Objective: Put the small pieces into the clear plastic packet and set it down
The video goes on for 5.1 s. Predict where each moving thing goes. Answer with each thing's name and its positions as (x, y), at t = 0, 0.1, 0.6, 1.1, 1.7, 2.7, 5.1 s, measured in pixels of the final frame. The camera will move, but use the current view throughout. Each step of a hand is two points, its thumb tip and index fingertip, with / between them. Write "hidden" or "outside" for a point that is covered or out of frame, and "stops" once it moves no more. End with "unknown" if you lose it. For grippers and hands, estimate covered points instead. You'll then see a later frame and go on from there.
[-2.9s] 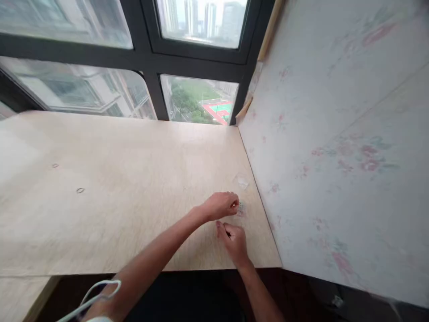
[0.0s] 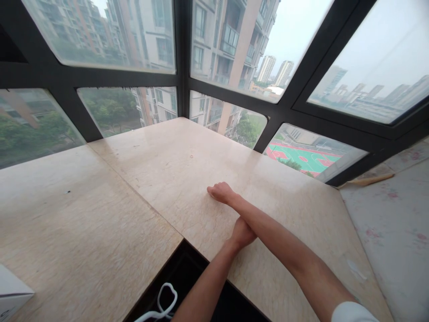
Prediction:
small dark ring: hidden hidden hidden (335, 244) (399, 319) hidden hidden
right hand: (210, 193)/(212, 193) (212, 194)/(214, 194) (257, 192)/(257, 192) (337, 245)/(334, 250) (404, 319)/(390, 321) outside/(366, 317) unknown

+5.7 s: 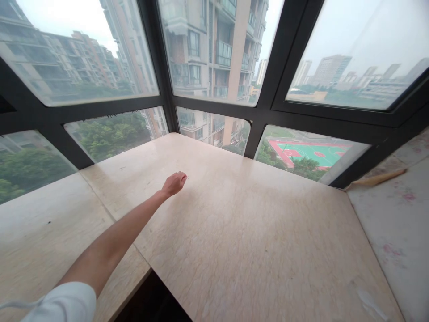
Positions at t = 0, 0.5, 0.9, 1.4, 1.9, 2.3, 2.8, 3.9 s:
small red ring: (186, 177) (236, 219) outside outside outside hidden hidden hidden
left hand: (187, 177)/(186, 180) (228, 205)/(229, 210) (284, 258)/(282, 269) (328, 308)/(309, 321) outside outside outside outside

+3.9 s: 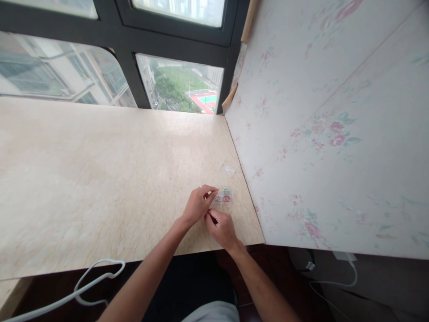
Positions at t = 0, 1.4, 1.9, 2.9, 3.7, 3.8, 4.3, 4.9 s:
clear plastic lid with white print: (229, 168) (229, 168) (227, 166) (211, 196) (205, 204) (208, 202) (221, 196) (222, 195)
left hand: (216, 192)/(218, 192) (169, 205)/(173, 208) (171, 205)/(173, 209) (173, 206)/(175, 203) (198, 221)/(190, 185) (200, 220)/(192, 185) (218, 205)/(215, 181) (220, 204)/(219, 179)
right hand: (207, 214)/(206, 221) (208, 209)/(206, 211) (220, 172)/(227, 157) (221, 178)/(197, 186) (216, 188)/(194, 193) (222, 189)/(202, 191) (224, 203)/(231, 182) (226, 201)/(230, 184)

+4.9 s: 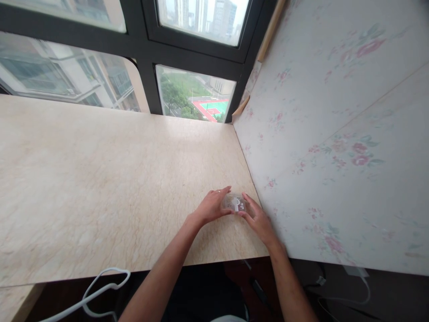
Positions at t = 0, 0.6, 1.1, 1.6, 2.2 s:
left hand: (234, 213)/(232, 187) (234, 214)/(232, 191) (233, 213)/(232, 193) (235, 224)/(224, 188) (163, 224)/(168, 220)
right hand: (240, 210)/(243, 193) (240, 211)/(242, 194) (241, 212)/(240, 194) (237, 216)/(244, 192) (169, 227)/(166, 231)

